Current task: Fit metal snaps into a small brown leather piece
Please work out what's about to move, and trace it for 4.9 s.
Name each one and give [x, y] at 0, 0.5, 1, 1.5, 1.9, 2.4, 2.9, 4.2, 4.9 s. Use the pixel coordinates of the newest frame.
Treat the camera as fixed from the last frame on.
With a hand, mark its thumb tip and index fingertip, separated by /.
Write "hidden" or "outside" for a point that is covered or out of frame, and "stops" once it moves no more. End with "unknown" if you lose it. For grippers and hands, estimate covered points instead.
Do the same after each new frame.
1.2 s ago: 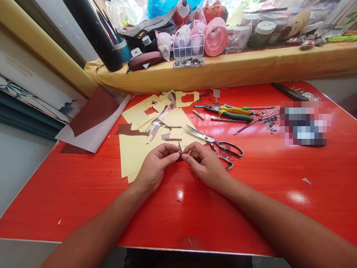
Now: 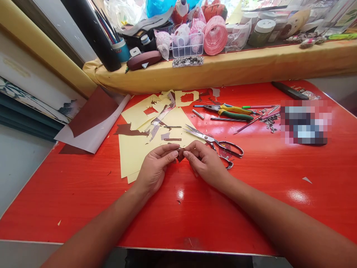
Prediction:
right hand: [183, 152]/[184, 155] [184, 152]/[185, 156] [181, 156]/[182, 158] [183, 152]/[184, 154] [183, 152]/[184, 155] [183, 151]/[185, 156] [184, 150]/[185, 156] [186, 147]/[184, 147] [189, 142]/[193, 150]

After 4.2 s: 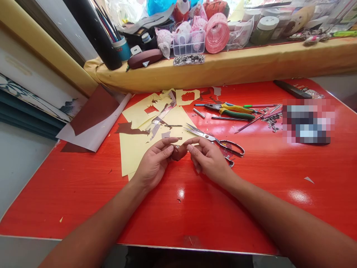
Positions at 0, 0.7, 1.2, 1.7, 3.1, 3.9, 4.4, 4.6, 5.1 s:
small brown leather piece: [179, 153] [184, 151] [186, 149] [185, 149] [183, 152] [180, 157] [173, 145] [178, 150] [187, 157]
left hand: [175, 146]/[177, 139] [174, 147]/[180, 140] [181, 156]/[181, 140] [180, 154]/[180, 139] [180, 155]/[181, 142] [177, 149]/[181, 143] [174, 148]/[172, 136] [182, 158]/[188, 147] [184, 160]/[199, 153]
right hand: [187, 146]/[185, 146] [190, 141]/[194, 149] [192, 138]/[196, 148] [192, 138]/[196, 148] [189, 142]/[192, 152] [185, 148]/[188, 156] [192, 139]/[190, 142] [188, 142]/[184, 149] [184, 148]/[188, 158]

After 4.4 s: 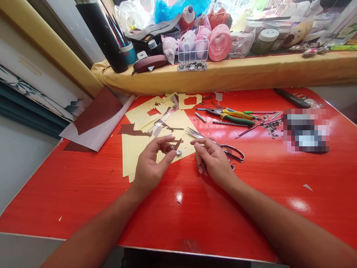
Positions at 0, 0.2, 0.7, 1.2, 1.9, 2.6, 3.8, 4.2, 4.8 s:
small brown leather piece: [176, 147] [180, 153] [188, 160] [184, 155] [182, 152] [180, 149] [181, 146] stops
left hand: [176, 151]/[175, 139] [183, 160]/[190, 151] [185, 163]/[201, 156] [183, 162]/[195, 153] [183, 157]/[179, 135] [184, 155]/[180, 136] [180, 152]/[179, 138] [180, 152]/[179, 137] [174, 146]/[180, 139]
right hand: [194, 143]/[192, 145] [190, 146]/[185, 152] [186, 151]/[189, 161] [187, 150]/[188, 158] [188, 149]/[188, 155] [188, 147]/[188, 151] stops

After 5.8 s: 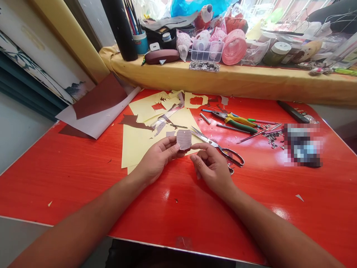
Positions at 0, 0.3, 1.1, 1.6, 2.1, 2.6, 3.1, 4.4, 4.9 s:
small brown leather piece: [184, 141] [189, 144] [188, 147] [190, 150] [192, 149] [191, 151] [191, 151] [190, 150] [189, 148]
left hand: [182, 144]/[185, 138] [185, 146]/[190, 143] [188, 155]/[186, 145] [183, 155]/[190, 156] [184, 153]/[188, 152] [184, 154]/[189, 154] [187, 154]/[188, 151] [184, 144]/[186, 143] [185, 151]/[187, 144]
right hand: [192, 154]/[190, 150] [187, 156]/[187, 154] [189, 151]/[188, 156] [191, 150]/[190, 159] [191, 150]/[190, 158] [190, 150]/[191, 159] [191, 150]/[190, 157] stops

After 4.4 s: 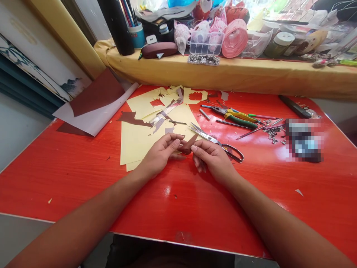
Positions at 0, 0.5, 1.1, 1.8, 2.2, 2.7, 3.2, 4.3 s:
left hand: [182, 140]/[184, 139] [183, 147]/[186, 139] [184, 144]/[185, 138] [185, 146]/[184, 137] [185, 145]/[184, 136] [186, 147]/[185, 136] [187, 146]/[185, 137] [185, 144]/[184, 135]
right hand: [190, 146]/[188, 152] [190, 147]/[187, 152] [186, 152]/[183, 155] stops

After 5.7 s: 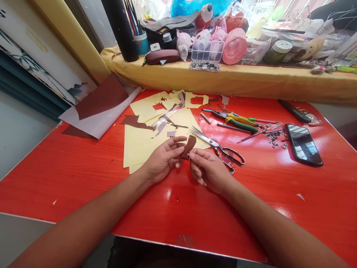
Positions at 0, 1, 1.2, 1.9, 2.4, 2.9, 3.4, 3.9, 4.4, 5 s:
small brown leather piece: [189, 147] [190, 147] [190, 147] [190, 147] [189, 148] [183, 142] [185, 143] [187, 145] [186, 146] [185, 148]
left hand: [187, 147]/[186, 139] [193, 155]/[183, 154] [192, 154]/[183, 153] [189, 151]/[183, 151] [187, 152]/[182, 152] [184, 145]/[178, 146] [186, 146]/[186, 145] [188, 149]/[186, 148] [189, 152]/[189, 147] [188, 153]/[188, 147]
right hand: [189, 153]/[186, 158] [190, 151]/[188, 159] [189, 152]/[187, 159] [188, 153]/[184, 160] [188, 154]/[183, 161] [195, 149]/[186, 150] [195, 149]/[186, 148] [193, 150]/[185, 149] [192, 152]/[188, 152] [191, 152]/[188, 152]

